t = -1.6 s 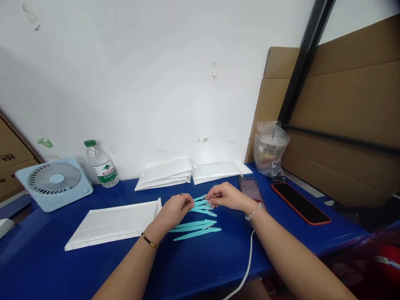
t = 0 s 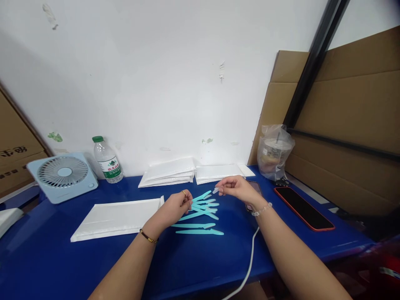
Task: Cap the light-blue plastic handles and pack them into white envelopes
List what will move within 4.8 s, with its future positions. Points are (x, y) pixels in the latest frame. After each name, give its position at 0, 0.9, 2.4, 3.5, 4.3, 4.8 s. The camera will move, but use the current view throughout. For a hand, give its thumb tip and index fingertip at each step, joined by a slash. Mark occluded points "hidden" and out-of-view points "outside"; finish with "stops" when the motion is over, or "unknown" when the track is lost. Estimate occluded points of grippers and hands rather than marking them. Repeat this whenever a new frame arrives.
left hand: (193, 201)/(192, 205) (199, 228)/(200, 221) (200, 201)/(197, 205) (194, 206)/(193, 207) (198, 213)/(196, 201) (196, 221)/(198, 213)
right hand: (219, 190)/(216, 187) (228, 191)/(227, 192) (213, 196)/(212, 195) (219, 198)/(215, 196) (208, 209)/(206, 204) (213, 219)/(206, 212)

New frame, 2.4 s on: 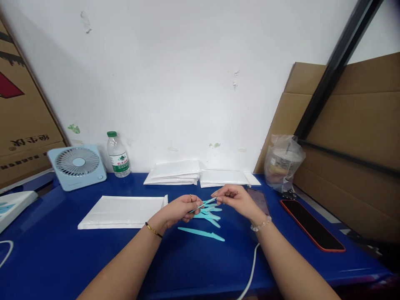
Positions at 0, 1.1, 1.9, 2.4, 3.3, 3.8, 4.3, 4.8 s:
white padded envelope: (124, 212) (124, 212) (124, 212) (124, 212) (124, 212) (124, 212) (124, 212) (167, 211)
bunch of light-blue plastic handles: (207, 214) (207, 214) (203, 210) (207, 217) (230, 235) (260, 257) (268, 224) (248, 228)
left hand: (204, 203)/(201, 208) (198, 208)/(196, 209) (201, 216)/(200, 203) (198, 223)/(200, 216) (222, 219)/(222, 227) (245, 262)/(225, 260) (150, 247)/(158, 195) (169, 229)/(174, 205)
right hand: (218, 200)/(217, 199) (223, 203)/(220, 200) (211, 213)/(209, 208) (215, 224)/(209, 216) (208, 215)/(212, 221) (266, 276)/(218, 232) (237, 203)/(236, 203) (242, 182)/(232, 193)

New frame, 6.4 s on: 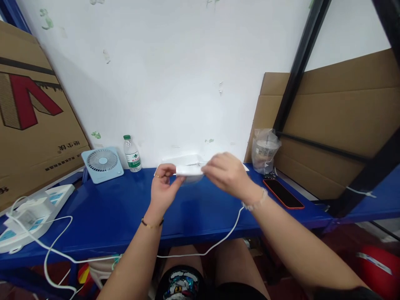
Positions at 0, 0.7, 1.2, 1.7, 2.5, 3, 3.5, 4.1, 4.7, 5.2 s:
white padded envelope: (186, 167) (171, 171) (173, 156) (183, 154) stops
white padded envelope: (218, 167) (218, 167) (218, 167) (221, 160) (182, 170) (190, 159) (163, 155) (174, 165) (152, 191) (152, 191)
bunch of light-blue plastic handles: hidden hidden hidden hidden hidden (206, 187) (199, 181) (196, 191) (202, 193) (202, 193)
left hand: (184, 179)/(177, 170) (167, 224)/(167, 211) unknown
right hand: (206, 173)/(204, 174) (191, 170)/(193, 174) (201, 157)/(201, 157) (230, 160)/(230, 160) (209, 168)/(202, 171) (206, 176)/(202, 179) (203, 175)/(205, 182) (203, 184)/(206, 188) (203, 180)/(204, 181) (211, 182)/(211, 182)

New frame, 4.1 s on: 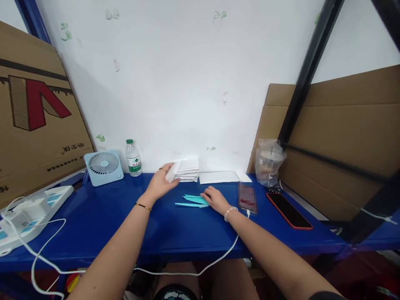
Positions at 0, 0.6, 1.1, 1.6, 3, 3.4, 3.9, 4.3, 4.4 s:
white padded envelope: (173, 172) (149, 197) stops
bunch of light-blue plastic handles: (194, 201) (201, 192) stops
left hand: (179, 179)/(175, 165) (194, 189)/(196, 187) (194, 194)/(195, 188) (195, 197)/(194, 198) (195, 196)/(193, 197) (198, 203)/(196, 201) (200, 205)/(197, 203) (197, 202)/(195, 199) (199, 206)/(197, 203)
right hand: (202, 194)/(206, 198) (203, 189)/(203, 191) (211, 191)/(211, 191) (212, 197)/(213, 196) (213, 196)/(216, 195) (209, 205)/(212, 203) (209, 208)/(211, 205) (212, 206)/(214, 202) (212, 213)/(214, 207)

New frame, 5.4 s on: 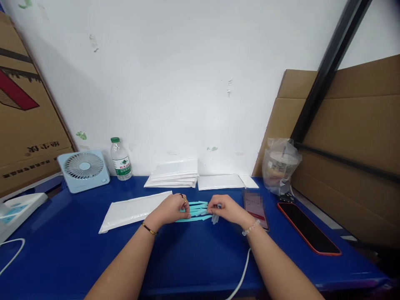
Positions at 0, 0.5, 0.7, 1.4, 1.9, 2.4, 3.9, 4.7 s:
light-blue plastic handle: hidden (192, 199) (193, 196) (198, 201) (205, 195) (200, 193) stops
small clear plastic cap: hidden (212, 193) (212, 190) (206, 200) (216, 198) hidden hidden hidden
left hand: (192, 217)/(189, 216) (193, 202)/(190, 204) (192, 198)/(188, 201) (197, 202)/(195, 202) (191, 203)/(191, 204) (191, 200)/(190, 202) (196, 199)/(193, 201) (195, 211)/(194, 212)
right hand: (207, 213)/(206, 212) (217, 192)/(215, 194) (218, 190)/(214, 189) (208, 197)/(207, 199) (220, 194)/(219, 197) (219, 206)/(216, 205) (214, 195)/(212, 193) (215, 201)/(211, 200)

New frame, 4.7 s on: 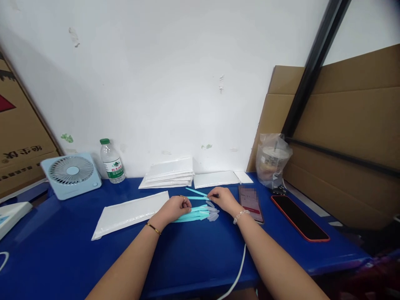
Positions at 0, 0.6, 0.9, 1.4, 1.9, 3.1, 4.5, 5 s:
light-blue plastic handle: hidden (196, 207) (195, 207) (193, 198) (196, 201) hidden hidden hidden
left hand: (191, 210)/(191, 211) (191, 206)/(189, 209) (187, 206)/(187, 209) (187, 200)/(186, 203) (190, 201)/(189, 204) (192, 210)/(191, 215) (195, 220)/(192, 219) (195, 213)/(193, 213)
right hand: (212, 198)/(207, 198) (213, 207)/(211, 206) (212, 204)/(212, 204) (211, 198)/(212, 195) (209, 203)/(208, 199) (215, 208)/(212, 209) (219, 210)/(215, 210) (214, 210)/(212, 211)

